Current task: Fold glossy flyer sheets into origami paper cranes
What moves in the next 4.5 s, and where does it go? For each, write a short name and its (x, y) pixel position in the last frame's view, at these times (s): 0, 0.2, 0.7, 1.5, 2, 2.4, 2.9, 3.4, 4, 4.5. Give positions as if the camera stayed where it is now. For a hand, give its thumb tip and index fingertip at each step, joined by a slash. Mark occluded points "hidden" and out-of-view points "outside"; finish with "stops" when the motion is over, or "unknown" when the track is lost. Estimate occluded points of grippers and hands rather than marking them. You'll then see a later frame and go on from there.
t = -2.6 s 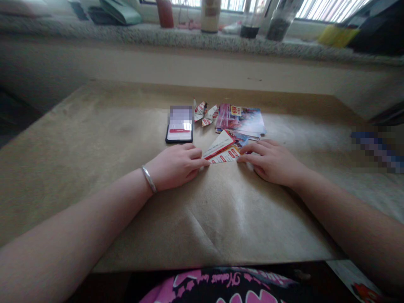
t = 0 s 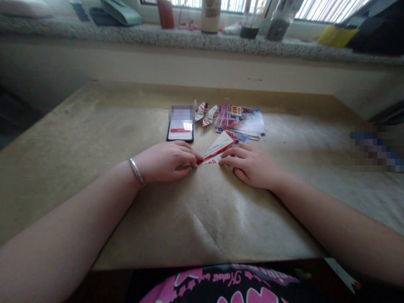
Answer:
folded glossy flyer sheet: (223, 147) (224, 148) (226, 150) (224, 154) (218, 158) (218, 157) (222, 159) stops
left hand: (190, 168)/(197, 170) (191, 167)/(198, 171) (190, 166)/(197, 171) (203, 168)/(209, 172) (206, 168)/(214, 159) (207, 170)/(214, 160) (209, 169)/(215, 160) (209, 172)/(224, 163) (207, 166)/(206, 162) (207, 172)/(213, 155)
right hand: (235, 167)/(220, 165) (237, 166)/(223, 165) (254, 158)/(247, 163) (241, 154)/(240, 151) (233, 156)/(229, 147) (236, 154)/(231, 147) (242, 156)/(245, 163) (235, 172)/(225, 150) (235, 172)/(225, 150) (239, 163)/(229, 145)

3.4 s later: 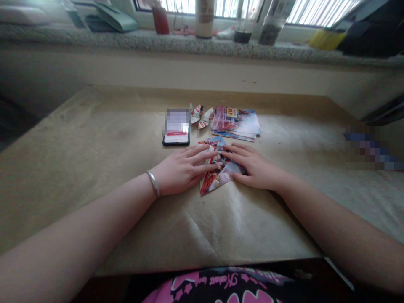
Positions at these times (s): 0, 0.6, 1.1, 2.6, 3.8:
left hand: (205, 176)/(220, 166) (202, 170)/(202, 166) (202, 175)/(209, 159) (189, 153)/(185, 155) (191, 157)/(192, 153)
right hand: (231, 175)/(220, 154) (230, 175)/(220, 153) (235, 166)/(224, 148) (231, 162)/(231, 151) (240, 155)/(239, 150)

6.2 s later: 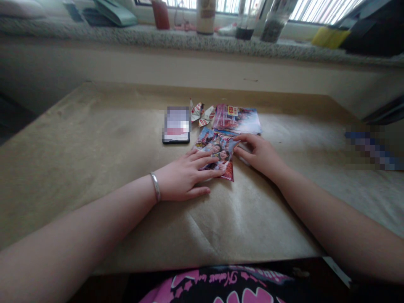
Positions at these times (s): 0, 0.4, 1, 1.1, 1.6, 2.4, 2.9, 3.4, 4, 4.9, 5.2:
left hand: (211, 191)/(225, 173) (210, 190)/(224, 174) (210, 191)/(224, 176) (210, 191)/(225, 176) (210, 192)/(226, 176) (211, 191)/(226, 176) (211, 192)/(227, 177) (224, 181)/(225, 165) (222, 177)/(226, 156) (223, 178)/(224, 137) (231, 184)/(230, 132)
right hand: (235, 149)/(232, 141) (235, 145)/(233, 143) (234, 142)/(239, 145) (234, 141)/(241, 147) (230, 150)/(240, 148) (227, 151)/(230, 141) (227, 152)/(230, 135) (226, 149)/(228, 137) (230, 150)/(230, 133) unknown

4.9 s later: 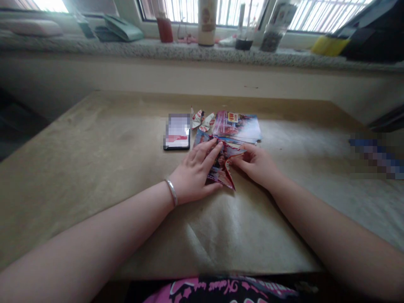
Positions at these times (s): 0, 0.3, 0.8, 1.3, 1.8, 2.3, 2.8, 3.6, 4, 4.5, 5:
folded glossy flyer sheet: (222, 159) (224, 161) (222, 159) (218, 156) (221, 156) (220, 155) (222, 152) (225, 148) (226, 148) (227, 149) (225, 152)
left hand: (222, 185)/(223, 145) (229, 192)/(228, 141) (222, 178)/(222, 134) (215, 166)/(219, 129) (219, 163)/(224, 146) (224, 163)/(222, 159) (221, 162)/(223, 161) (219, 161)/(220, 159) (219, 162)/(220, 159) (218, 162)/(218, 158) (217, 159)/(217, 157)

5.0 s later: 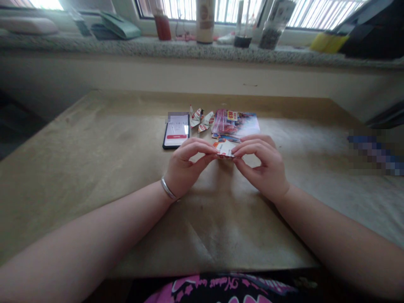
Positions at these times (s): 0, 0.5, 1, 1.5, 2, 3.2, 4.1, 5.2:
left hand: (217, 157)/(217, 154) (217, 157)/(216, 155) (217, 156)/(215, 154) (221, 159)/(219, 158) (221, 158)/(220, 160) (221, 161)/(220, 164) (223, 162)/(221, 164) (225, 164)/(220, 163)
right hand: (234, 158)/(235, 160) (238, 159)/(238, 160) (238, 157)/(237, 160) (232, 160)/(232, 159) (228, 162)/(229, 163) (227, 164)/(229, 167) (231, 165)/(229, 166) (231, 161)/(229, 164)

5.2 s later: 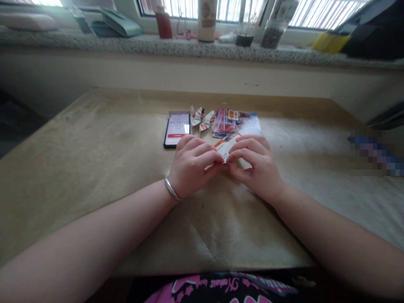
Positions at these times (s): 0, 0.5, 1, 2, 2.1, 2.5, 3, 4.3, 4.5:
folded glossy flyer sheet: (225, 149) (224, 152) (225, 151) (226, 144) (228, 143) (229, 138) (228, 141) (226, 156) (225, 156)
left hand: (225, 163)/(220, 163) (224, 161)/(217, 164) (222, 159)/(216, 164) (215, 154)/(211, 155) (215, 154)/(211, 155) (210, 150)/(212, 145) (209, 154)/(211, 137) (215, 165)/(220, 165) (216, 170)/(217, 171)
right hand: (231, 161)/(229, 164) (234, 161)/(233, 164) (238, 160)/(235, 162) (240, 154)/(240, 156) (240, 155)/(240, 157) (241, 153)/(241, 158) (234, 157)/(235, 161) (241, 165)/(231, 162) (241, 166)/(231, 163)

